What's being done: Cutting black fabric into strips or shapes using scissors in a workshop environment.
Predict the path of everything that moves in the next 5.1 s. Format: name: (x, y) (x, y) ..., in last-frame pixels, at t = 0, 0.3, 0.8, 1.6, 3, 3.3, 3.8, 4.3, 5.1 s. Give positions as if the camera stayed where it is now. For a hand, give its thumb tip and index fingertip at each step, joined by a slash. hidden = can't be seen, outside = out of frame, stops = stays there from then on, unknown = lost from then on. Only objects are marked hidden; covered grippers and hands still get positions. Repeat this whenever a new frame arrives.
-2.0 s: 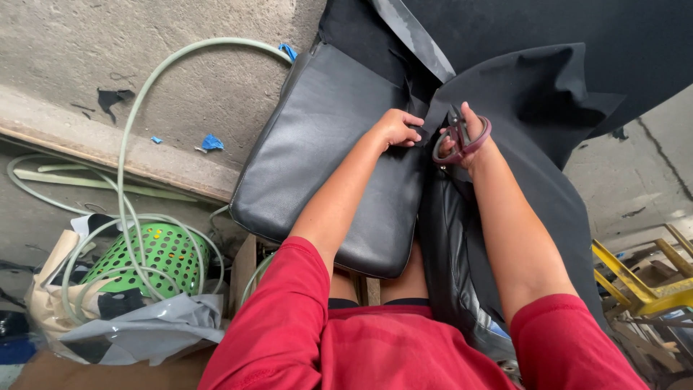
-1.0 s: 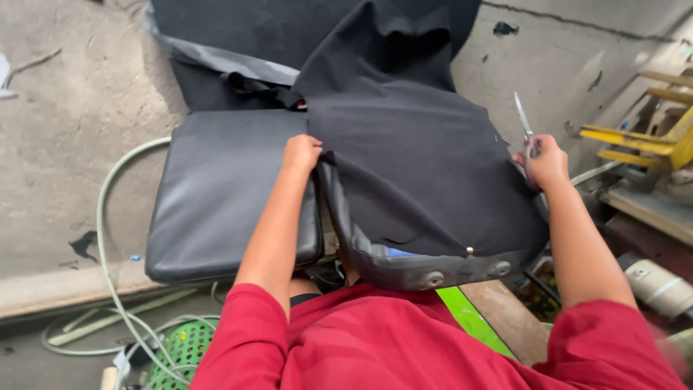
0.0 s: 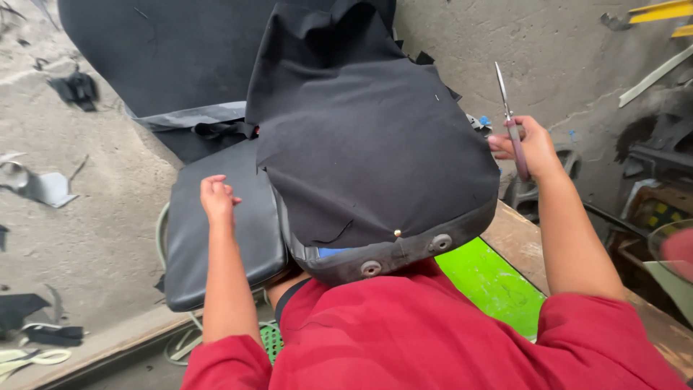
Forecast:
scissors with maroon handles: (510, 122) (499, 140) (471, 84) (443, 85) (461, 49) (475, 63) (251, 359) outside outside
black fabric panel: (368, 135) (368, 142) (377, 136) (363, 151) (337, 75) (355, 90) outside outside outside
black and blue vehicle seat: (298, 163) (290, 172) (290, 136) (284, 125) (301, 117) (302, 116) (272, 9) stops
left hand: (218, 185)/(221, 177) (245, 202)/(252, 205) (400, 232)/(386, 226) (401, 241)/(389, 242) (340, 204)/(318, 220) (345, 210)/(331, 213) (251, 374)/(200, 344) outside outside
right hand: (487, 138)/(504, 124) (481, 156)/(503, 139) (457, 98)/(477, 86) (446, 89)/(458, 87) (456, 59)/(466, 41) (456, 73)/(477, 54) (256, 378)/(229, 359) outside outside

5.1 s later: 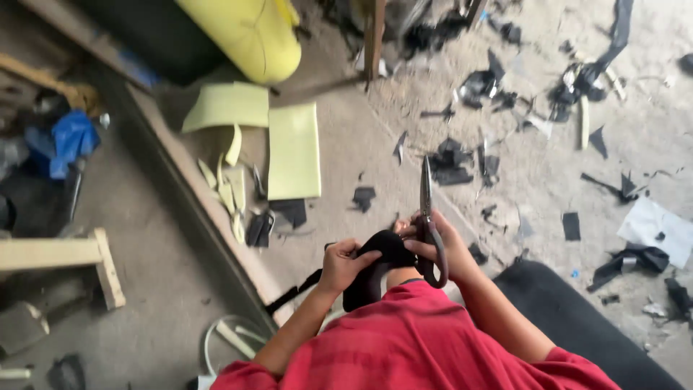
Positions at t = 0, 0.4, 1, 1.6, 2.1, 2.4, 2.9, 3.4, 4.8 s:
scissors with maroon handles: (429, 224) outside outside outside outside outside outside outside outside
black fabric panel: (379, 260) (417, 46) outside outside outside outside outside outside outside
left hand: (378, 251)/(361, 259) (422, 68)/(405, 73) outside outside outside outside outside outside outside
right hand: (402, 245)/(411, 219) (438, 42)/(451, 17) outside outside outside outside outside outside unknown

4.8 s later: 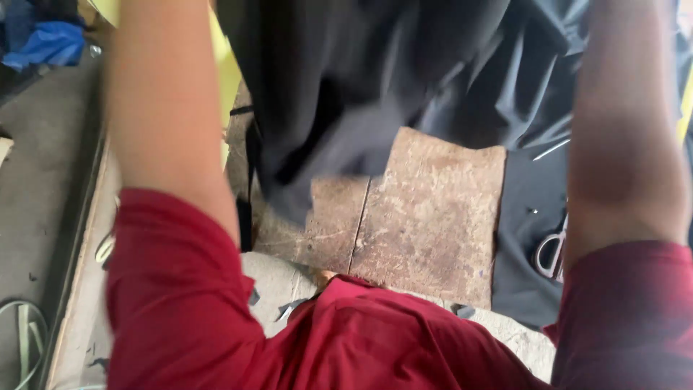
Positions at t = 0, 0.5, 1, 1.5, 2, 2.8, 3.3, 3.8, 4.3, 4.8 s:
scissors with maroon handles: (554, 251) (554, 251) (554, 251) (554, 251) (553, 248) (324, 312) (246, 263) (257, 230) (247, 228) (244, 215)
black fabric panel: (346, 87) (390, 92) (366, 191) (366, 192) (368, 198) (372, 211) (371, 205) (369, 193) (364, 191) (361, 187)
left hand: (310, 9)/outside (285, 194)/(250, 155) (322, 307)/(323, 290) (286, 277)/(288, 275) (267, 202)/(264, 203) (277, 200)/(268, 197) stops

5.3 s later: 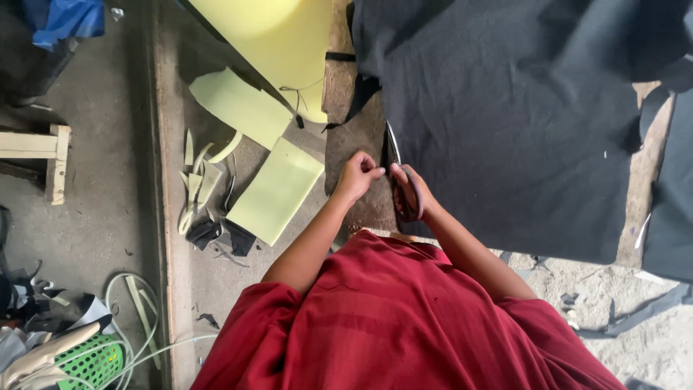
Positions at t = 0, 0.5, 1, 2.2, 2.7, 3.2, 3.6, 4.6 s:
scissors with maroon handles: (398, 171) (405, 153) (397, 124) (385, 101) (376, 93) (374, 60) (373, 52) (373, 3)
black fabric panel: (504, 130) (508, 108) (505, 82) (498, 73) (502, 81) (497, 73) (486, 78) (492, 65)
small black fabric sliver: hidden (366, 172) (346, 143) stops
left hand: (383, 171)/(374, 166) (366, 171)/(361, 159) (379, 50)/(374, 46) (376, 57)/(359, 52) (373, 73)/(361, 76) (364, 60)/(349, 63) outside (349, 33)/(349, 30)
right hand: (393, 163)/(388, 177) (396, 144)/(390, 160) (397, 119)/(384, 139) (383, 98)/(376, 118) (376, 84)/(369, 111) (371, 49)/(368, 77) (370, 41)/(366, 73) outside/(369, 27)

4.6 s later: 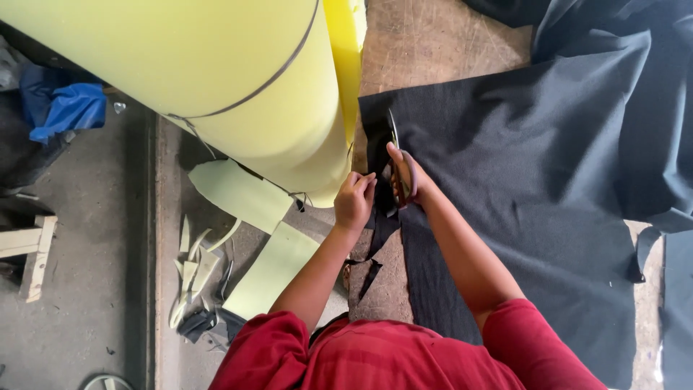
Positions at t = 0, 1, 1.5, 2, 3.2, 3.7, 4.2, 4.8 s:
scissors with maroon handles: (398, 157) (486, 214) (621, 344) (587, 338) (589, 356) (593, 342) (596, 333) (596, 315)
black fabric panel: (509, 206) (502, 223) (502, 223) (496, 240) (502, 265) (501, 266) (501, 268) (510, 278)
wide black fabric offcut: (378, 179) (210, 219) (241, 213) stops
left hand: (375, 179)/(374, 176) (191, 219)/(174, 210) (423, 277)/(411, 253) (401, 278)/(405, 282) outside/(579, 387) outside outside outside
right hand: (389, 145)/(389, 165) (469, 217)/(485, 209) (603, 336)/(631, 344) (585, 350)/(595, 339) (584, 352)/(570, 352) (588, 335)/(578, 339) (591, 325)/(580, 324) (588, 311)/(577, 312)

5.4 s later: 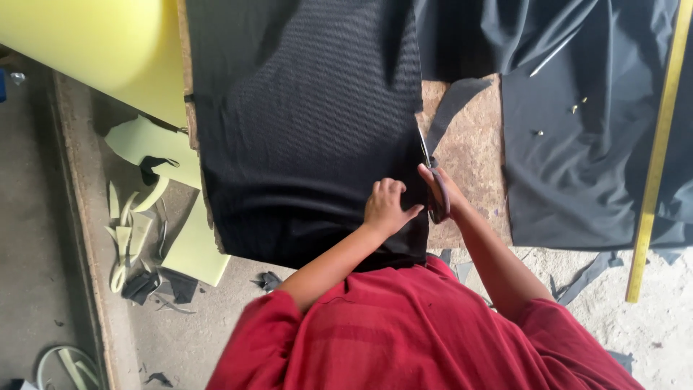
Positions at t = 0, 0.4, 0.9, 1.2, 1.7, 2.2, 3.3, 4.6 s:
scissors with maroon handles: (430, 170) (435, 146) (429, 128) (427, 123) (420, 97) (419, 80) (405, 24) (492, 171)
black fabric panel: (309, 130) (311, 124) (315, 119) (314, 121) (317, 120) (313, 119) (311, 112) (318, 190)
left hand: (418, 210)/(402, 194) (415, 188)/(413, 182) (419, 184)/(415, 183) (419, 187)/(416, 185) (419, 190)/(415, 188) (419, 190)/(415, 189) (415, 190)/(413, 190) (304, 278)/(307, 281)
right hand: (417, 164)/(423, 177) (418, 143)/(429, 156) (414, 127)/(419, 139) (408, 119)/(417, 133) (400, 91)/(412, 109) (399, 72)/(412, 91) (386, 22)/(404, 42) (418, 238)/(426, 219)

